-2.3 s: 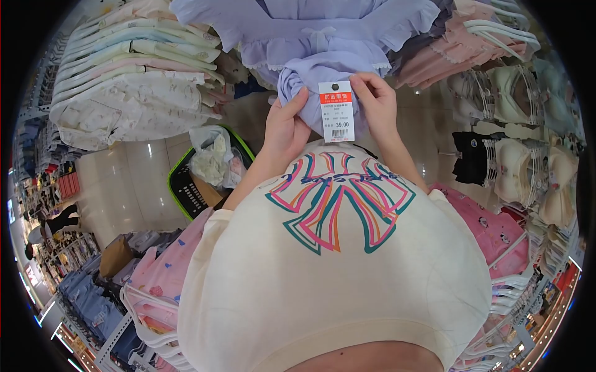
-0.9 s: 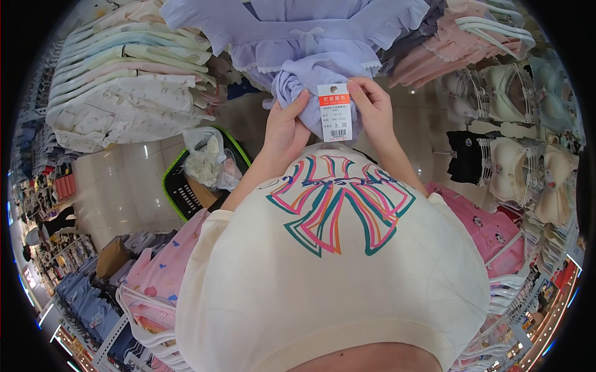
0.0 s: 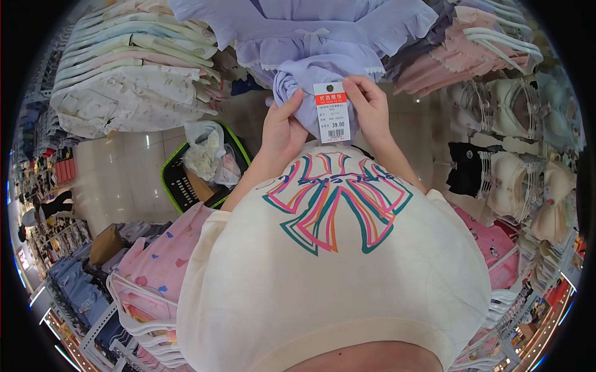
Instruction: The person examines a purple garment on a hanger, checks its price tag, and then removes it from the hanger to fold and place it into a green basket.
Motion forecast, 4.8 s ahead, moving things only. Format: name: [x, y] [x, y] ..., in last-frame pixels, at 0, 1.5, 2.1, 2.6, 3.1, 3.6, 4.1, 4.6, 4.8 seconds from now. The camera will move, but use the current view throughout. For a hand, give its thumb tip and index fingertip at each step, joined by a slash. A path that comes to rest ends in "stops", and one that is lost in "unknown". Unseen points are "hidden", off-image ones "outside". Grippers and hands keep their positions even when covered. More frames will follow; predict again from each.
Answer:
purple ruffled pajama top: [315, 58] [312, 55] [306, 54] [295, 54] [284, 55] [279, 55] [277, 58] [292, 57] [296, 56]
left hand: [297, 90]/[305, 78] [304, 90]/[309, 90] [290, 89]/[302, 90] [280, 91]/[289, 91] [260, 95]/[270, 93] [254, 96]/[264, 91] [252, 101]/[261, 98] [271, 99]/[280, 95] [277, 98]/[285, 94]
right hand: [348, 83]/[341, 83] [348, 78]/[336, 82] [319, 91]/[312, 87] [307, 88]/[297, 89] [297, 81]/[281, 86] [295, 75]/[276, 82] [293, 83]/[273, 89] [313, 79]/[293, 87] [317, 78]/[296, 85]

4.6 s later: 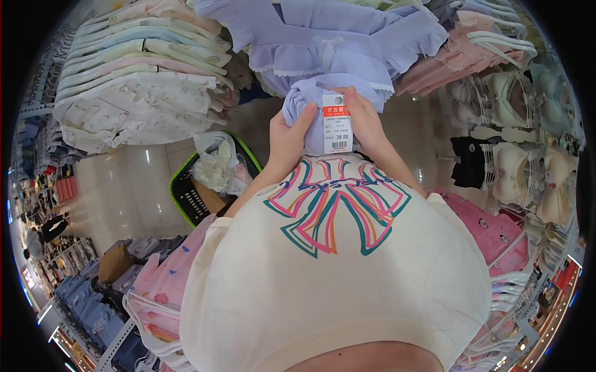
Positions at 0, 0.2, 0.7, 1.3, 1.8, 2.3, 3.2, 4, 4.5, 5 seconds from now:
left hand: [310, 106]/[314, 102] [315, 105]/[319, 101] [297, 100]/[307, 98] [304, 101]/[314, 97] [307, 104]/[314, 99] [304, 101]/[314, 97] [308, 99]/[317, 95] [307, 101]/[318, 97] [321, 105]/[307, 98] [290, 71]/[296, 70]
right hand: [349, 87]/[325, 95] [353, 86]/[329, 93] [347, 95]/[340, 92] [351, 98]/[347, 97] [350, 98]/[347, 97] [360, 89]/[353, 95] [363, 87]/[353, 89] [347, 108]/[342, 97] [387, 89]/[377, 80] [397, 92]/[380, 81]

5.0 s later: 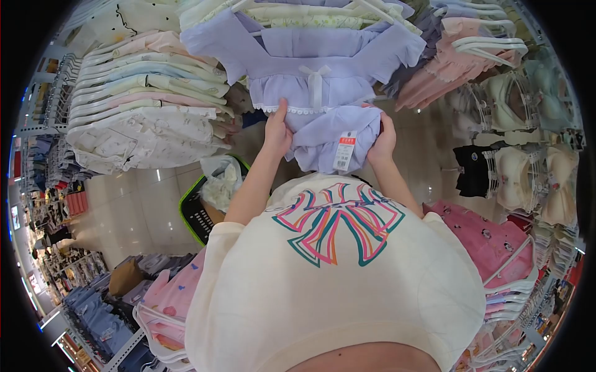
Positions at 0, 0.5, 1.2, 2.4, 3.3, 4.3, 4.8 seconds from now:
purple ruffled pajama top: [317, 102] [310, 108] [300, 88] [316, 87] [291, 120] [308, 144] [291, 153]
white plastic hanger: [312, 7] [312, 7] hidden [338, 12] [311, 29] stops
left hand: [281, 101]/[289, 98] [276, 108]/[287, 106] [262, 90]/[258, 79] [222, 31]/[222, 25] [223, 109]/[234, 108] [276, 161]/[274, 160] [291, 130]/[293, 121]
right hand: [383, 113]/[366, 104] [344, 103]/[372, 80] [391, 33]/[397, 21] [414, 65]/[406, 61] [353, 83]/[351, 79] [344, 100]/[345, 100] [316, 152]/[305, 147]

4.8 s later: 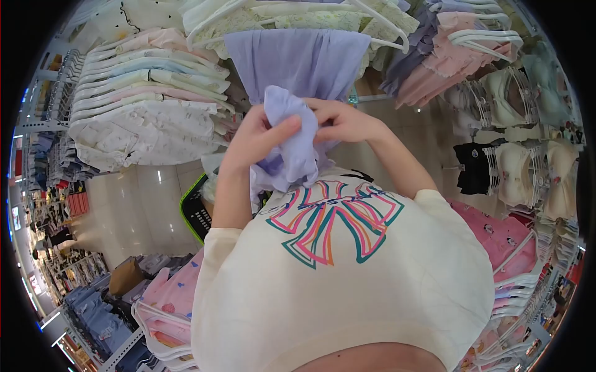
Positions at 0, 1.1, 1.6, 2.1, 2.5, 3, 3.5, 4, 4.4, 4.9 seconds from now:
purple ruffled pajama top: [291, 139] [277, 95] [264, 146] [190, 182] [258, 167] [222, 152] [228, 106] [224, 86] [227, 94] [224, 108]
purple pajama bottoms: [298, 60] [298, 60] [298, 60] [298, 60] [298, 60] [302, 66] [324, 59] [321, 54] [315, 56] [324, 39]
white plastic hanger: [303, 11] [303, 11] [303, 11] [303, 11] [303, 11] [303, 11] outside outside stops
left hand: [290, 115]/[292, 108] [259, 91]/[264, 80] [259, 109]/[263, 97] [205, 122]/[219, 101] [264, 120]/[266, 110] [226, 100]/[221, 80] [250, 65]/[245, 38] [250, 50]/[242, 23] [253, 60]/[245, 32] [251, 60]/[241, 31]
right hand: [315, 139]/[304, 134] outside [162, 142]/[139, 111] [268, 176]/[248, 140] [278, 130]/[269, 122] [351, 61]/[358, 61] [377, 48]/[388, 64] [329, 77]/[346, 65] [326, 72]/[331, 65] [396, 43]/[385, 16]

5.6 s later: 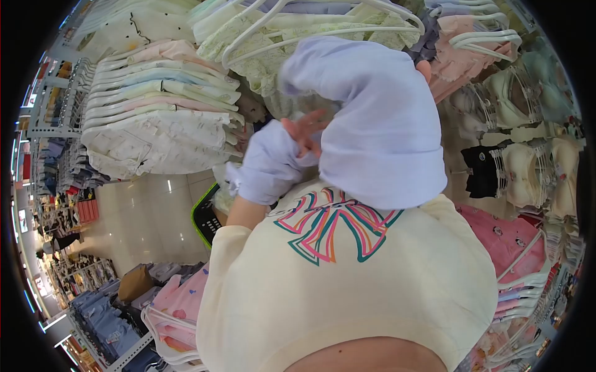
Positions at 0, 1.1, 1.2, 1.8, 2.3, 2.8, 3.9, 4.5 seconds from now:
purple ruffled pajama top: [270, 163] [263, 172] [268, 168] [259, 174] [270, 166] [283, 165] [323, 140] [260, 137]
purple pajama bottoms: [377, 116] [340, 134] [342, 124] [357, 127] [337, 128] [310, 119] [298, 122] [226, 112]
left hand: [319, 142]/[319, 124] [298, 123]/[297, 125] [295, 114]/[302, 118] [302, 129]/[288, 85] [293, 111]/[297, 101] [314, 136]/[309, 120] [318, 156]/[305, 132] [232, 163]/[231, 159]
right hand: [406, 101]/[379, 79] [372, 128]/[375, 95] [362, 160]/[372, 94] [401, 100]/[383, 95] [384, 83]/[343, 79] [321, 182]/[336, 117] [319, 143]/[328, 93] [271, 144]/[275, 119]

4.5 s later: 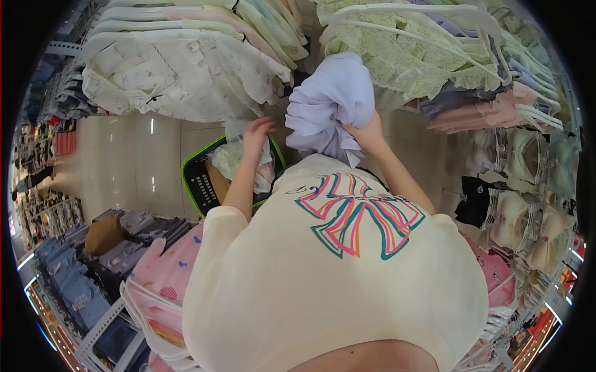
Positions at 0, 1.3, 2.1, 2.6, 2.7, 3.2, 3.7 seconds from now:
purple ruffled pajama top: [328, 112] [225, 147] [254, 179] [266, 166] [261, 164] [231, 155] [238, 157]
purple pajama bottoms: [346, 79] [233, 114] [257, 127] [246, 125] [284, 133] [228, 141] [241, 147]
translucent plastic bag with clothes: [237, 158] hidden [238, 206] [254, 168] [250, 164] [231, 159] [237, 163]
left hand: [269, 126]/[264, 120] [205, 150]/[203, 141] [230, 145]/[238, 137] [244, 140]/[253, 130] [206, 140]/[215, 129] [188, 153]/[194, 149] [221, 167]/[221, 166]
right hand: [340, 125]/[351, 99] [250, 167]/[242, 139] [263, 174]/[260, 168] [235, 165]/[229, 161] [237, 156]/[244, 139] [291, 145]/[287, 145] [327, 97]/[317, 103]

